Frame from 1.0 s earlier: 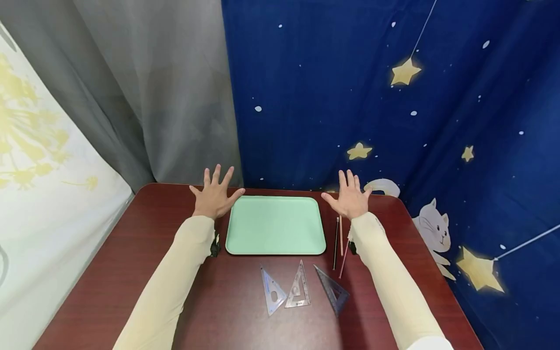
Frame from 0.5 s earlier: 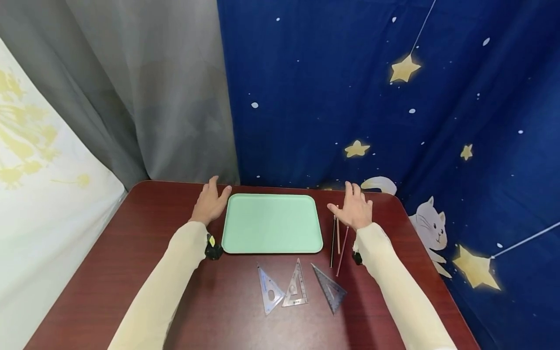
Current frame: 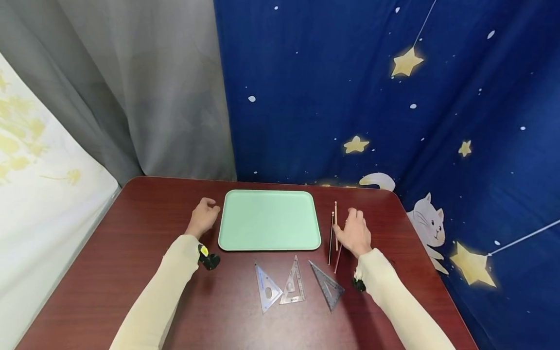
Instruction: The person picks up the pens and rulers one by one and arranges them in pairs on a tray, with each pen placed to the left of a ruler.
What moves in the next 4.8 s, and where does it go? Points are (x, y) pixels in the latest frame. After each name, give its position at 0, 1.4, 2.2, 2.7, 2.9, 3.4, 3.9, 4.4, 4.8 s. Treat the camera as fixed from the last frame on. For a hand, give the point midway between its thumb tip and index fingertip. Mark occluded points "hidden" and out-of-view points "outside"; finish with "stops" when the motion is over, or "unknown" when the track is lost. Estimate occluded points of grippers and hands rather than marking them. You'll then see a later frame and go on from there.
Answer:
pink striped pencil: (339, 255) (341, 242) (339, 241) (336, 242) (337, 245) (333, 239) (311, 230) (292, 225) (279, 222)
left hand: (209, 203) (214, 230) stops
right hand: (338, 218) (333, 267) (335, 265) (335, 267) (335, 269) (329, 263) (308, 257) (290, 249) (275, 245)

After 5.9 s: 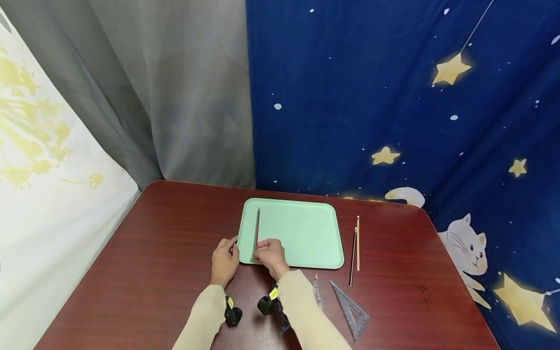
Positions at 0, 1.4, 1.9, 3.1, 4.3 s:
pink striped pencil: (257, 232) (248, 231) stops
right hand: (250, 253) (246, 253) (243, 256) (263, 250) (296, 267)

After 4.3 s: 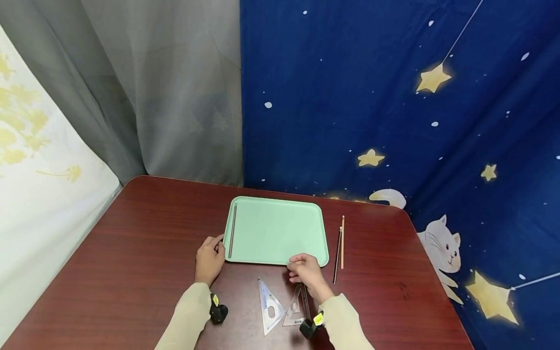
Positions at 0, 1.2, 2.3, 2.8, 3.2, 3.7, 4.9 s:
clear triangle ruler: (297, 307) (297, 307) (297, 306) (297, 306) (299, 305) (299, 303) (294, 286)
right hand: (283, 265) (299, 295) (294, 301) (295, 302) (296, 301) (299, 300) (296, 282)

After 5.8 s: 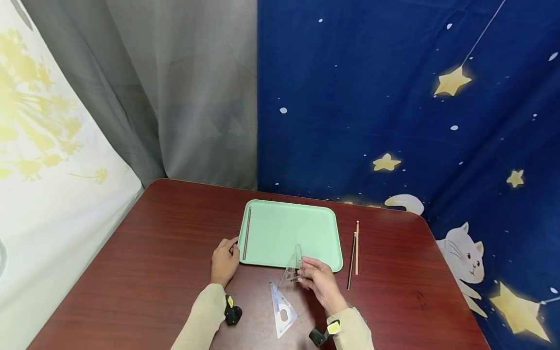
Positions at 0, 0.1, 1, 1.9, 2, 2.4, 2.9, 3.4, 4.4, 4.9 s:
clear triangle ruler: (293, 268) (291, 267) (276, 246) (264, 238) stops
right hand: (297, 267) (295, 263) (280, 242) (267, 235) (267, 235) (264, 235) (265, 233) (266, 233) (274, 237) (278, 239)

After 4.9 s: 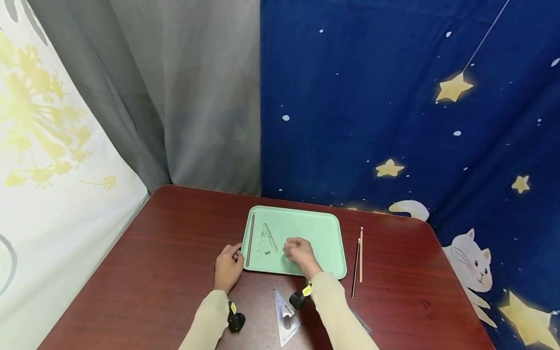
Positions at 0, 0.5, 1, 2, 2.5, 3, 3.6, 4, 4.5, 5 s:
right hand: (281, 245) (286, 254) (290, 262) (305, 276) (318, 282) (330, 286) (346, 285) stops

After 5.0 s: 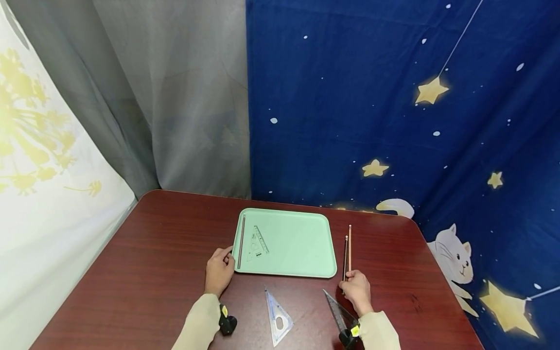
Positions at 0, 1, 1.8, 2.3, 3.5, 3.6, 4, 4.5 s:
black pencil: (345, 264) (343, 264) (341, 262) (338, 259) (319, 255) (317, 255) (310, 252) (302, 250)
right hand: (341, 282) (339, 282) (338, 276) (334, 273) (315, 268) (313, 268) (305, 266) (297, 262)

